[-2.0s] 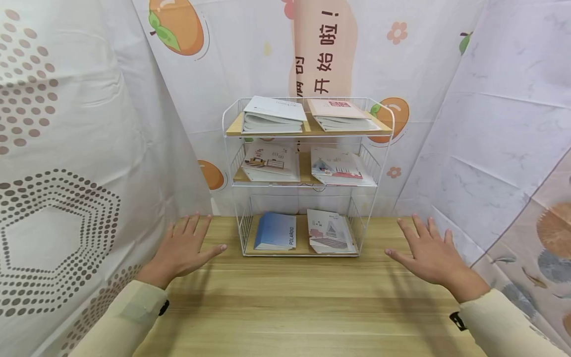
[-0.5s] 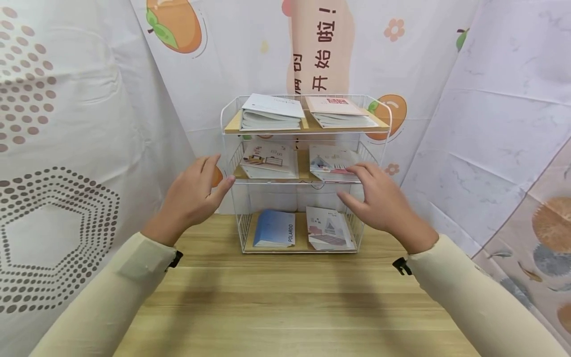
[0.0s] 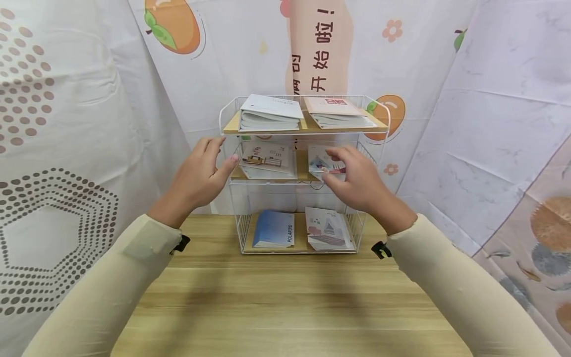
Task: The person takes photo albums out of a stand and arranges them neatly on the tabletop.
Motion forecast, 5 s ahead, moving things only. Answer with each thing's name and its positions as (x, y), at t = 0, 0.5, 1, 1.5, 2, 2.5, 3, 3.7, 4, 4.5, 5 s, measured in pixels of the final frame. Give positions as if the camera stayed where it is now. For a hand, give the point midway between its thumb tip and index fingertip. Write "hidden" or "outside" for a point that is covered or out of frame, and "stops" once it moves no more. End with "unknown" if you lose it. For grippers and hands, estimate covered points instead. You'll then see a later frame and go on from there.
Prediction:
white photo album: (271, 112) (271, 112) (271, 112) (271, 111) (272, 111) (271, 111) (269, 113) (268, 118) (267, 120) (267, 123) (265, 127)
left hand: (225, 145) (232, 132) (234, 122) (241, 116) (243, 115) (243, 116) (236, 120) (226, 121) (225, 125) (225, 132) (226, 139)
right hand: (323, 162) (308, 145) (301, 135) (299, 131) (295, 130) (294, 131) (294, 133) (300, 130) (300, 131) (301, 136) (299, 143)

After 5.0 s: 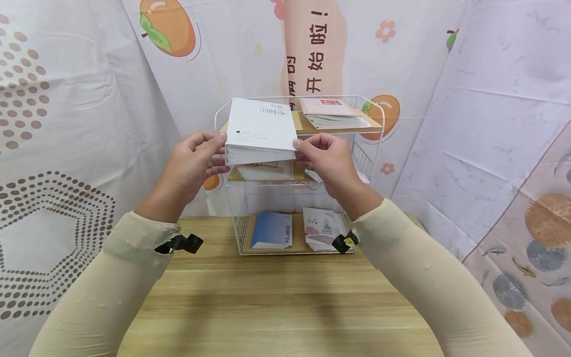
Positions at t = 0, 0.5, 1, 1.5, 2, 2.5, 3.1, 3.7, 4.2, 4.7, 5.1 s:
white photo album: (260, 128) (259, 133) (259, 139) (257, 146) (256, 155) (254, 167) (251, 190) (251, 209) (252, 223) (255, 235) (257, 245)
left hand: (221, 140) (222, 150) (221, 161) (218, 173) (215, 185) (211, 200) (208, 223) (208, 241) (210, 253) (216, 262) (221, 267)
right hand: (294, 143) (292, 154) (291, 160) (290, 170) (288, 180) (286, 195) (282, 218) (281, 238) (280, 252) (281, 264) (281, 273)

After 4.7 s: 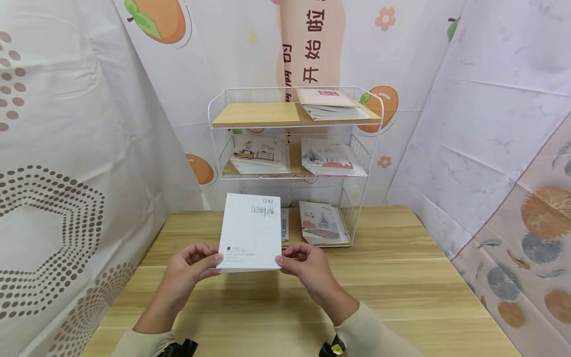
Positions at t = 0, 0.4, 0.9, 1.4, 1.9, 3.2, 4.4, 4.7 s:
white photo album: (251, 231) (253, 240) (252, 251) (251, 259) (246, 263) (236, 273) (206, 275) (199, 273)
left hand: (211, 259) (216, 264) (220, 270) (221, 278) (216, 282) (206, 287) (172, 292) (163, 291)
right hand: (278, 260) (278, 269) (277, 278) (274, 285) (268, 289) stops

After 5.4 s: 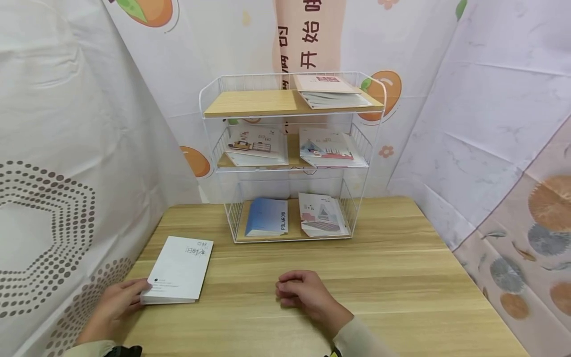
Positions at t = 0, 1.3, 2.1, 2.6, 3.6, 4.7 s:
white photo album: (180, 268) (169, 271) (171, 273) (172, 290) stops
left hand: (140, 285) (130, 286) (134, 279) (152, 248) (199, 202) (248, 163)
right hand: (277, 287) (308, 269) (323, 256) (330, 245) (343, 216) (362, 171)

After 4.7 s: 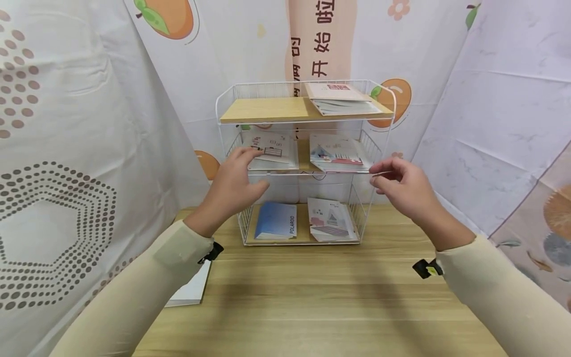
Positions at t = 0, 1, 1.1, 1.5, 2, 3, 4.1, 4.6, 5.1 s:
left hand: (260, 166) (289, 126) (292, 123) (311, 103) (321, 109) (323, 112) (320, 110) (326, 107) (330, 103)
right hand: (371, 175) (383, 123) (382, 118) (377, 104) (370, 105) (371, 105) (373, 105) (374, 102) (380, 102)

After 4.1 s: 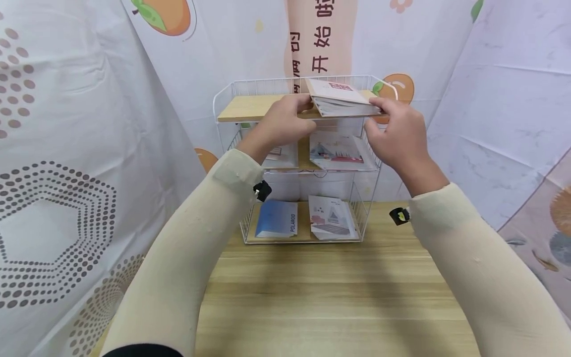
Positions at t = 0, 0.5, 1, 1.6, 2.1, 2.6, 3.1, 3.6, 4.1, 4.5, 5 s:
pink photo album with red characters: (340, 96) (338, 98) (343, 100) (346, 104) (346, 109) (343, 116) (342, 118) (335, 134) (328, 150) (322, 163) (315, 183)
left hand: (317, 108) (323, 106) (326, 102) (320, 106) (318, 116) (316, 127) (313, 133) (305, 154) (298, 174) (293, 187) (286, 207)
right hand: (372, 104) (373, 101) (379, 101) (383, 113) (382, 120) (376, 129) (371, 136) (366, 152) (361, 168) (355, 181) (348, 200)

